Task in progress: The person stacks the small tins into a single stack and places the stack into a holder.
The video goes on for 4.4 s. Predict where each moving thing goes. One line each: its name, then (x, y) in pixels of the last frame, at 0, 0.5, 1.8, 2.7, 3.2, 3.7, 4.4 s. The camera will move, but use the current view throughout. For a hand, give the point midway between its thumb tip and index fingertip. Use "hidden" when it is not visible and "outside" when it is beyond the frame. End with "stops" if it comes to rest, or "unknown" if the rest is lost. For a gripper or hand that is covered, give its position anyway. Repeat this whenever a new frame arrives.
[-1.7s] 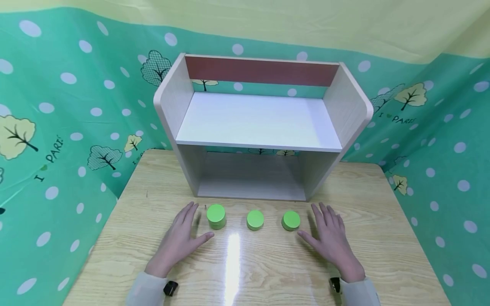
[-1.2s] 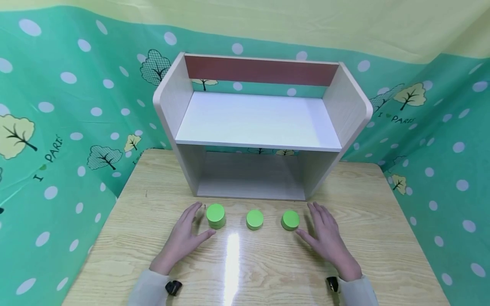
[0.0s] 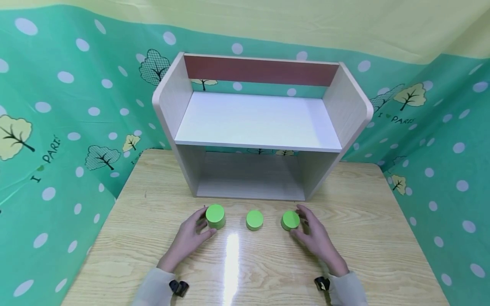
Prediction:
small round green tin: (290, 220) (290, 220) (291, 220) (286, 218) (278, 216) (268, 214) (248, 213)
right hand: (294, 219) (292, 220) (291, 219) (288, 216) (280, 213) (269, 212) (247, 211)

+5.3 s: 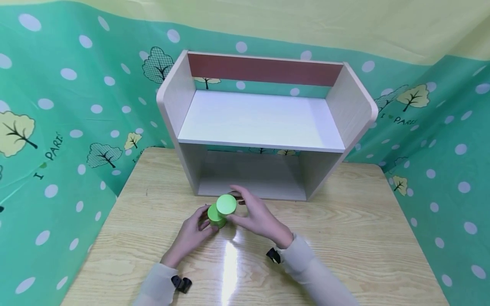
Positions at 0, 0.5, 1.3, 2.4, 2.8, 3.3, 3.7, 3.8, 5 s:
small round green tin: (227, 206) (220, 208) (216, 209) stops
right hand: (225, 203) (218, 205) (214, 206) (223, 207) (239, 205) (251, 206) (255, 211) (256, 211) (253, 218)

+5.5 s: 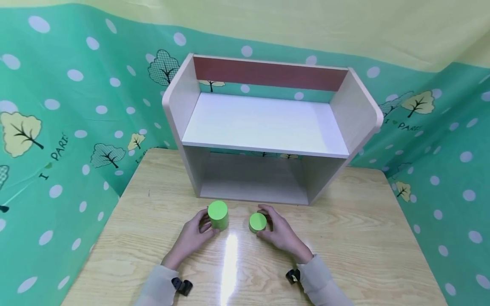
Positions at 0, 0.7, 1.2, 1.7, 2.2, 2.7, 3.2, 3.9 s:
small round green tin: (258, 223) (259, 223) (257, 223) (257, 219) (256, 216) (255, 213) (249, 208) (235, 204)
right hand: (256, 221) (256, 222) (256, 221) (255, 217) (255, 214) (253, 210) (249, 205) (233, 201)

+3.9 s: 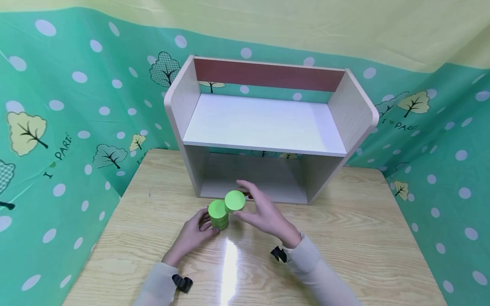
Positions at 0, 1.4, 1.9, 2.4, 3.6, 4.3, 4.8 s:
small round green tin: (235, 202) (217, 204) stops
right hand: (233, 199) (213, 201) (213, 201) (216, 202) (227, 213) (221, 217) (219, 216)

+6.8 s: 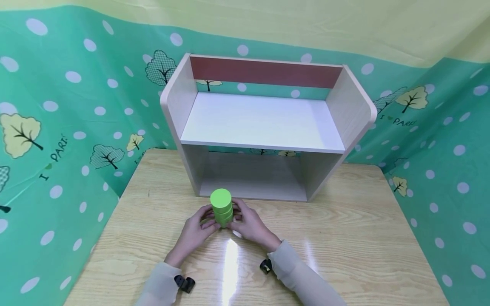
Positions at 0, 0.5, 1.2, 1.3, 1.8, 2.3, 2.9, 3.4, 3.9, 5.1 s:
short stack of green tins: (224, 220) (230, 220) (241, 220) (242, 220) (251, 219) (257, 220) (258, 218) (258, 217) (259, 215) (260, 209)
small round green tin: (222, 212) (229, 211) (241, 212) (242, 211) (252, 211) (258, 211) (259, 208) (259, 208) (260, 205) (262, 198)
small round green tin: (221, 201) (229, 200) (240, 200) (243, 199) (253, 199) (259, 199) (260, 197) (260, 195) (261, 193) (263, 185)
left hand: (214, 217) (221, 217) (232, 217) (234, 216) (243, 215) (248, 215) (249, 214) (249, 213) (249, 212) (249, 206)
right hand: (222, 213) (230, 213) (241, 214) (244, 214) (252, 213) (258, 214) (259, 212) (260, 212) (260, 210) (263, 205)

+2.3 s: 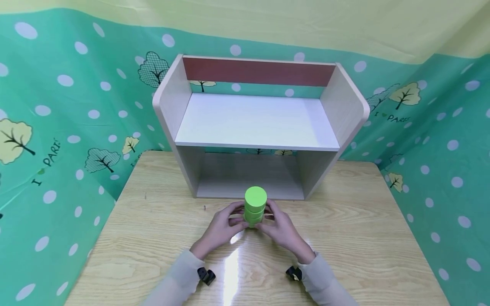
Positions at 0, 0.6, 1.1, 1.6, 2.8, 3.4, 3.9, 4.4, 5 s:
short stack of green tins: (253, 219) (254, 217) (255, 217) (256, 215) (256, 209) (258, 206) (259, 201) (260, 197) (260, 192)
small round green tin: (254, 211) (255, 208) (256, 207) (256, 205) (258, 198) (260, 194) (261, 189) (262, 184) (263, 179)
small round green tin: (256, 199) (256, 196) (257, 195) (257, 193) (258, 185) (262, 180) (264, 175) (265, 169) (266, 162)
left hand: (245, 215) (246, 214) (246, 213) (245, 212) (246, 206) (247, 202) (248, 197) (249, 193) (248, 187)
right hand: (255, 214) (256, 212) (256, 211) (257, 210) (259, 204) (261, 201) (263, 197) (264, 192) (265, 187)

